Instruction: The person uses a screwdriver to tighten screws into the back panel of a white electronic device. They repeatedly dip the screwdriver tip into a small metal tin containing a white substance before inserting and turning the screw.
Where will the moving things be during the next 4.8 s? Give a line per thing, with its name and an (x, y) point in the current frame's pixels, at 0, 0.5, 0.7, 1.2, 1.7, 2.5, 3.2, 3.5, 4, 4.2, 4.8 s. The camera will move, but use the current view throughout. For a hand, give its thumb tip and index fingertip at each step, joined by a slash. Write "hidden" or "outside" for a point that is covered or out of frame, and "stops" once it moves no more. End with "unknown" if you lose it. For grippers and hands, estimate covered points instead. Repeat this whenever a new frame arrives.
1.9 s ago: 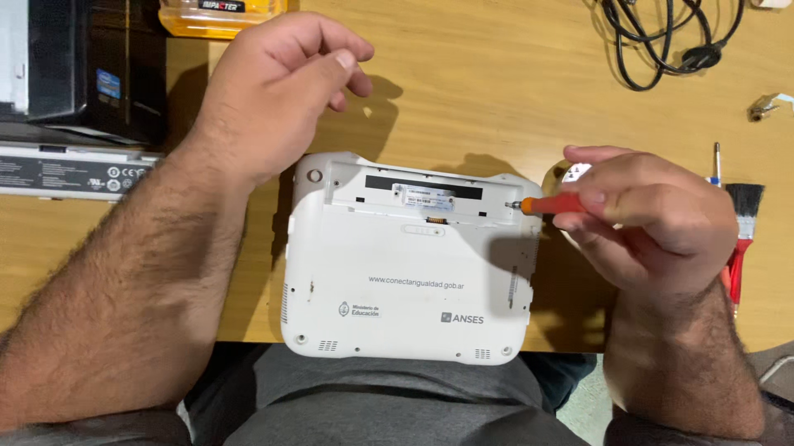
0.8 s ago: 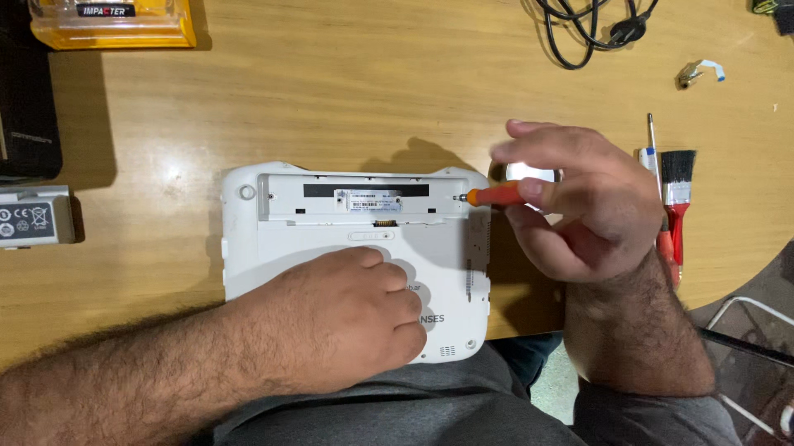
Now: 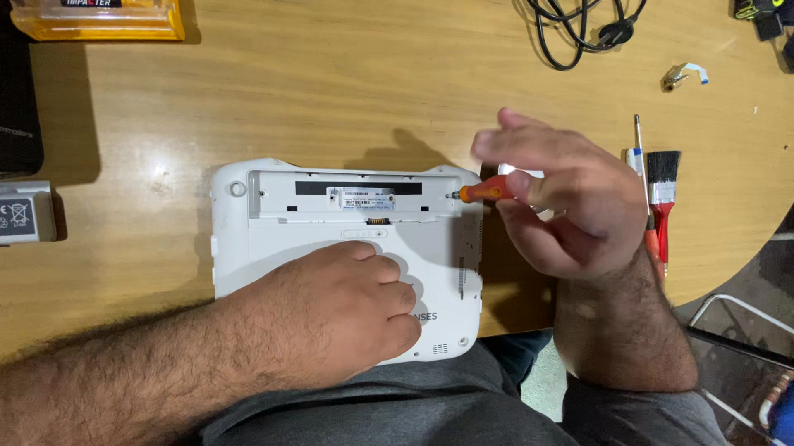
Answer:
red and orange screwdriver: (490, 190) (491, 190) (493, 191) (489, 189) (486, 191) (484, 191) (635, 128) (596, 133) (589, 130) (608, 146) (519, 212)
left hand: (402, 316)/(379, 335) (395, 312)/(375, 334) (396, 316)/(376, 335) (400, 318)/(379, 335) (394, 311)/(372, 334) (395, 314)/(372, 335) (416, 323)/(383, 332) (420, 320)/(382, 330) (401, 316)/(384, 323) (404, 291)/(420, 273) (417, 272)/(422, 231)
right hand: (513, 194)/(525, 208) (513, 193)/(527, 200) (473, 206)/(530, 206) (479, 203)/(520, 201) (472, 203)/(517, 205) (472, 200)/(502, 194) (660, 118)/(699, 104) (590, 120)/(612, 113) (597, 119)/(609, 113) (623, 137)/(660, 127) (574, 203)/(606, 193)

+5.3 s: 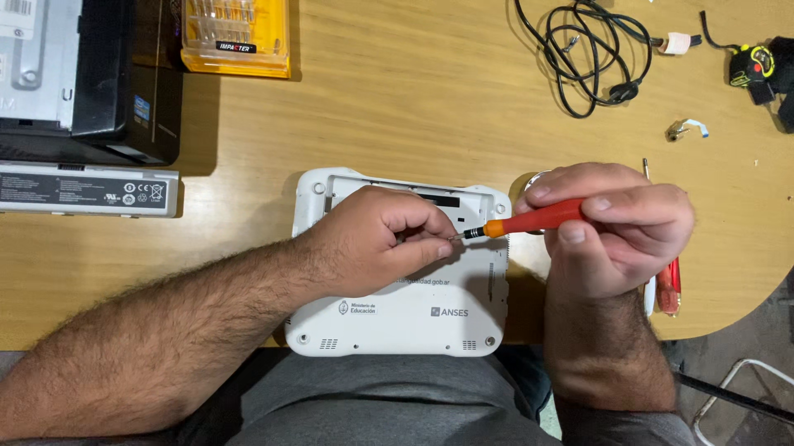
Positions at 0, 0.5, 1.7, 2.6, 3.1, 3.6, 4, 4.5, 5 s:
red and orange screwdriver: (536, 219) (514, 253) (506, 253) (482, 214) (353, 183) (346, 186) (340, 186) (337, 184) (328, 184)
tiny silver screw: (450, 239) (450, 254) (441, 254) (406, 217) (310, 200) (307, 198) (304, 197) (303, 197) hidden
left hand: (448, 248)/(455, 248) (442, 259)/(440, 254) (445, 261)/(444, 257) (313, 115)/(333, 108) (305, 169)/(327, 172) (299, 170)/(325, 173) (301, 170)/(326, 173) (296, 170)/(324, 173) (315, 176)/(330, 168)
right hand: (574, 219)/(600, 208) (519, 261)/(541, 255) (517, 258)/(536, 242) (493, 227)/(529, 197) (363, 187)/(366, 163) (353, 195)/(355, 171) (350, 190)/(354, 170) (345, 191)/(349, 168) (347, 187)/(334, 166)

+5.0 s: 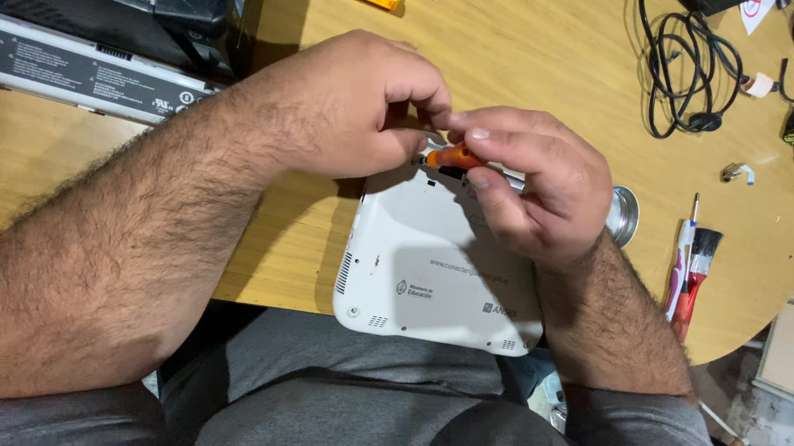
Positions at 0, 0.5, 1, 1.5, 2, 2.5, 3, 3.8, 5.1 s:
red and orange screwdriver: (453, 156) (460, 144) (457, 140) (463, 145) (460, 150) (450, 156) (457, 145) (454, 140) (450, 140)
left hand: (420, 139)/(439, 134) (455, 166)/(438, 144) (468, 187)/(445, 137) (453, 194)/(470, 132) (447, 170)/(473, 149) (452, 157)/(452, 158) (416, 71)/(439, 72) (438, 159)/(437, 157) (431, 153)/(411, 158)
right hand: (472, 164)/(471, 137) (469, 154)/(474, 136) (435, 180)/(479, 134) (442, 163)/(491, 136) (447, 169)/(479, 136) (461, 156)/(464, 153) (446, 150)/(481, 138) (475, 145)/(475, 133) (463, 149)/(467, 140)

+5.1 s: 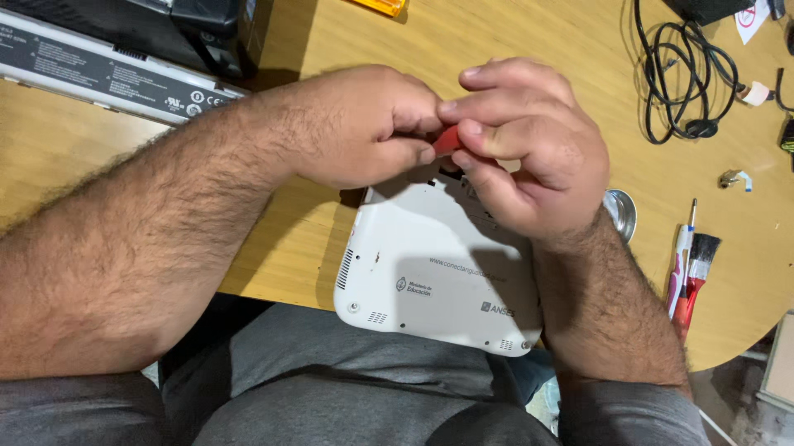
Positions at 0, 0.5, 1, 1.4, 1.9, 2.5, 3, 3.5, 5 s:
left hand: (430, 153)/(410, 158) (436, 155)/(436, 159) (396, 104)/(415, 114) (396, 121)/(411, 123) (392, 137)/(409, 135) (388, 136)/(404, 136) (390, 144)/(404, 134) stops
right hand: (460, 147)/(463, 139) (465, 141)/(469, 137) (446, 157)/(477, 143) (440, 155)/(501, 140) (435, 164)/(476, 155) (424, 156)/(469, 149) (422, 153)/(471, 149) (428, 167)/(490, 155) (432, 164)/(475, 151)

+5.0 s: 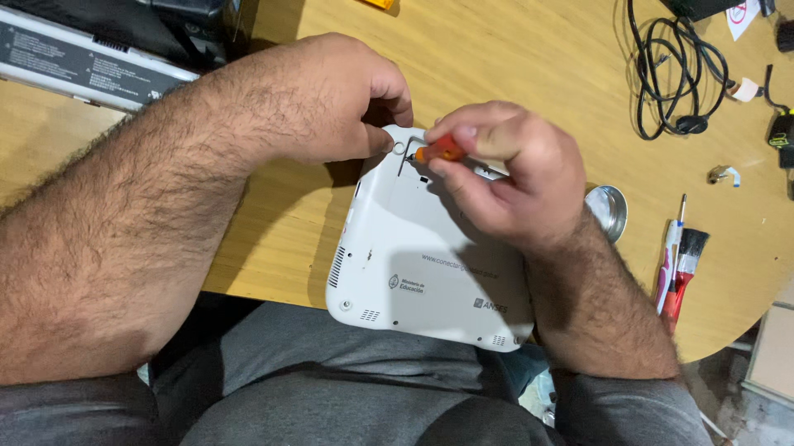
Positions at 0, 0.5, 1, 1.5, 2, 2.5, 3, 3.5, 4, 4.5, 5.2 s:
red and orange screwdriver: (442, 150) (611, 176) (740, 197) (725, 179) (670, 180) (699, 189) (646, 230) (633, 229) (640, 236) (640, 244) (620, 247)
tiny silver screw: hidden hidden hidden hidden hidden hidden (563, 236) (549, 229) (541, 232) (540, 232) (535, 233)
left hand: (383, 143)/(400, 132) (385, 135)/(410, 139) (385, 159)/(407, 135) (473, 243)/(500, 216) (488, 188)/(491, 181) (499, 204)/(500, 194) (529, 258)/(529, 235) (525, 250)/(521, 241) (520, 236)/(521, 237) (522, 235)/(517, 238) (516, 237)/(503, 239)
right hand: (429, 163)/(472, 149) (763, 231)/(762, 208) (749, 204)/(746, 182) (715, 171)/(740, 156) (667, 188)/(669, 166) (688, 183)/(714, 168) (659, 240)/(690, 219) (644, 241)/(675, 222) (647, 250)/(683, 232) (640, 258)/(685, 242) (607, 268)/(660, 257)

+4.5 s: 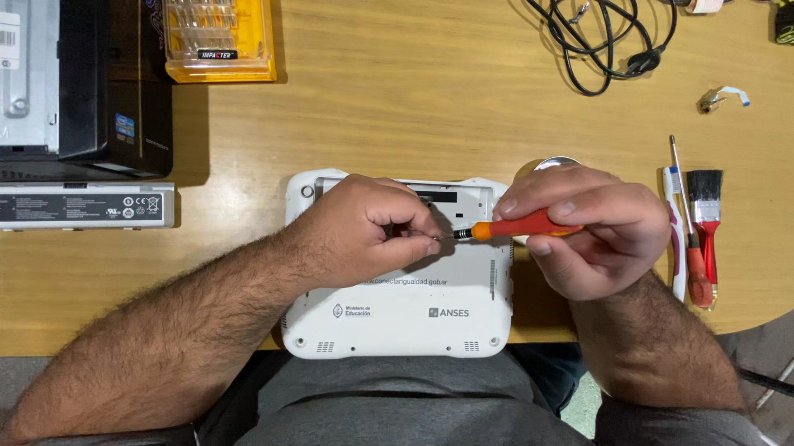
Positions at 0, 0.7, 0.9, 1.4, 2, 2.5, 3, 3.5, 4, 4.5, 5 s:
red and orange screwdriver: (522, 225) (504, 234) (496, 235) (516, 219) (476, 198) (462, 197) (457, 198) (483, 188) (486, 192) (625, 158) outside
tiny silver screw: (437, 238) (433, 240) (432, 239) (443, 219) (428, 203) (421, 203) (420, 204) (437, 191) (434, 191) (517, 154) (667, 124)
left hand: (437, 242)/(433, 246) (434, 245)/(421, 252) (429, 244)/(425, 250) (399, 201)/(413, 178) (351, 158)/(361, 162) (348, 163)/(362, 167) (351, 162)/(363, 168) (352, 161)/(364, 166) (351, 156)/(370, 162) (355, 172)/(371, 169) (361, 180)/(359, 183)
right hand: (536, 238)/(555, 214) (507, 257)/(535, 235) (504, 252)/(530, 228) (530, 237)/(555, 213) (481, 212)/(495, 184) (469, 206)/(475, 184) (464, 207)/(469, 184) (491, 200)/(503, 176) (494, 204)/(514, 183) (651, 167)/(713, 145) outside

